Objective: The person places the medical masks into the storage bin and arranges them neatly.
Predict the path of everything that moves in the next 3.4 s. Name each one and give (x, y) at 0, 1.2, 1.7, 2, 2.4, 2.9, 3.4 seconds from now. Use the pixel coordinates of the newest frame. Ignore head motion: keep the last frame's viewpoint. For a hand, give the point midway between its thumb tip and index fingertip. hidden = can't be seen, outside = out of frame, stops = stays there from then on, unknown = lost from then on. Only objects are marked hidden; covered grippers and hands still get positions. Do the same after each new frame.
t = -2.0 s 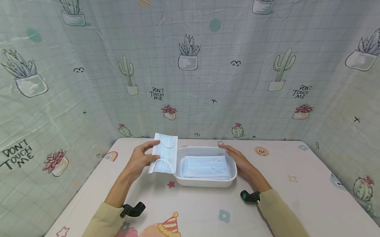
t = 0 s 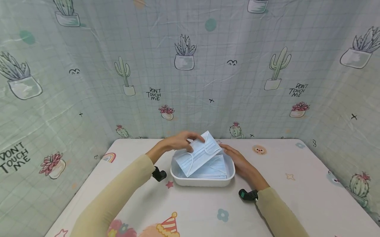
light blue medical mask: (198, 154) (205, 165) stops
left hand: (197, 148) (206, 157) (204, 156) (204, 157) (201, 156) (200, 157) unknown

